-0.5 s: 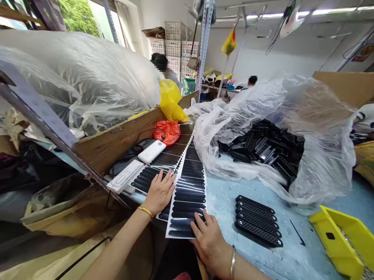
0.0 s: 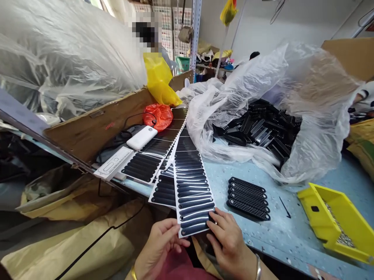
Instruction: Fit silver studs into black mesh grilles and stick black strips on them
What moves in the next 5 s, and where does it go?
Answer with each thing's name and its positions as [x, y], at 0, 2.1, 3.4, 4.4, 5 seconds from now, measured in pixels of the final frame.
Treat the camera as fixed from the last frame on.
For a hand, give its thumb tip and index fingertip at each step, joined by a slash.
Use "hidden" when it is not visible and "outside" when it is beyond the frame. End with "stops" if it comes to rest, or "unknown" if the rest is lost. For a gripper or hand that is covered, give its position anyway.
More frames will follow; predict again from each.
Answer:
white sheet of black adhesive strips: [191, 183] [196, 170] stops
black adhesive strip: [196, 223] [268, 209] [271, 179] [249, 202] [248, 203]
right hand: [215, 232]/[206, 223] [294, 223]/[289, 218] [291, 183]/[292, 190] [268, 207]/[269, 216] [266, 207]/[268, 217]

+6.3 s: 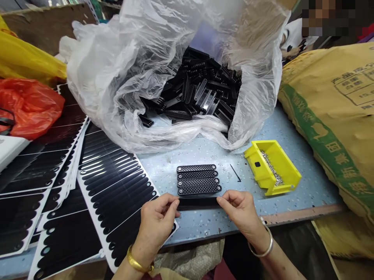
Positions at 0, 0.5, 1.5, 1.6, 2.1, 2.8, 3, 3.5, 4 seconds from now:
white sheet of black adhesive strips: [114, 187] [114, 187] [114, 187] [114, 187] [114, 187] [114, 187] [114, 187] [110, 189] [115, 204]
left hand: [180, 200]/[181, 204] [180, 200]/[180, 203] [178, 200]/[178, 201] [177, 202]/[177, 199] [194, 223]/[212, 207] [194, 223]/[213, 206] [196, 227]/[214, 209] [150, 238]/[155, 217] outside
right hand: [217, 196]/[224, 209] [220, 199]/[222, 212] [220, 199]/[222, 212] [220, 199]/[222, 212] [219, 198]/[222, 206] [229, 191]/[236, 201] [216, 196]/[218, 206] [218, 196]/[219, 204] [172, 247]/[164, 251]

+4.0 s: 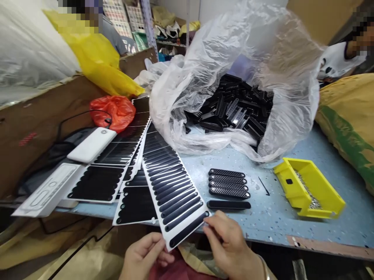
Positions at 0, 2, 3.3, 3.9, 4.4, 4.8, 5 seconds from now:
white sheet of black adhesive strips: [169, 183] hidden [172, 168] stops
black adhesive strip: [184, 217] [246, 200] [233, 188] [231, 189] [229, 188] stops
right hand: [209, 225]/[203, 227] [276, 202]/[273, 195] [251, 191]/[250, 188] [245, 192]/[248, 189] [246, 190]/[249, 187] [243, 191]/[246, 188] [242, 192]/[245, 189]

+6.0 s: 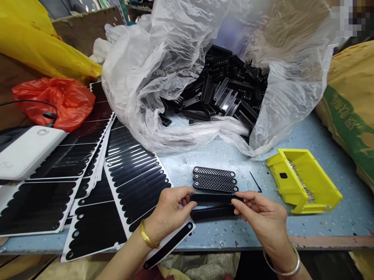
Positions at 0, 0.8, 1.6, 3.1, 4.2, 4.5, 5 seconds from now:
left hand: [194, 201]/[197, 198] [193, 193]/[196, 200] [193, 195]/[194, 203] [206, 195]/[193, 200] stops

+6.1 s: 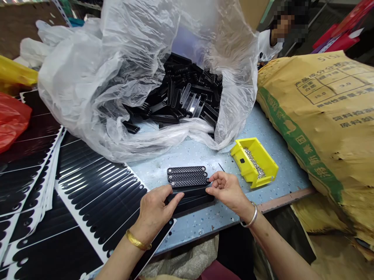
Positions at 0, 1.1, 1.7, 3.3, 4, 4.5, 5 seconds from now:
white sheet of black adhesive strips: [96, 196] [96, 196] [96, 196] [112, 215] [101, 235] [98, 225] [99, 226]
black adhesive strip: [189, 191] [189, 191] [190, 191] [189, 201] stops
black adhesive strip: hidden hidden hidden [131, 232] [130, 260] [123, 264] [124, 267]
left hand: [181, 192]/[170, 202] [181, 193]/[170, 203] [181, 192]/[170, 202] outside outside outside outside
right hand: [206, 189]/[210, 182] [206, 189]/[209, 184] [208, 186]/[208, 194] [197, 218]/[196, 227] outside [121, 257]/[121, 273] [116, 267]/[116, 277]

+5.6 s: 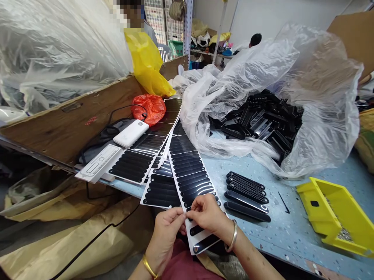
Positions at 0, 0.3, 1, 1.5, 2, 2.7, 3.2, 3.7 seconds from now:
white sheet of black adhesive strips: [192, 177] [191, 178] [188, 188] [187, 185] [187, 181] [184, 183] [193, 174] [193, 174]
black adhesive strip: [192, 213] [192, 214] [191, 209] [191, 209] [200, 199] [162, 185] [200, 188] [250, 204]
left hand: [192, 213]/[192, 215] [197, 216]/[195, 214] [177, 214]/[179, 209] [187, 224]/[182, 229] [203, 205]/[201, 215] [156, 171]/[153, 169] [184, 171]/[183, 169] [227, 187]/[229, 183]
right hand: [188, 212]/[191, 215] [193, 208]/[192, 216] [226, 214]/[223, 226] [207, 207]/[208, 205] [204, 206]/[202, 208] [207, 202]/[204, 207] [236, 197]/[227, 202] [265, 214]/[263, 220]

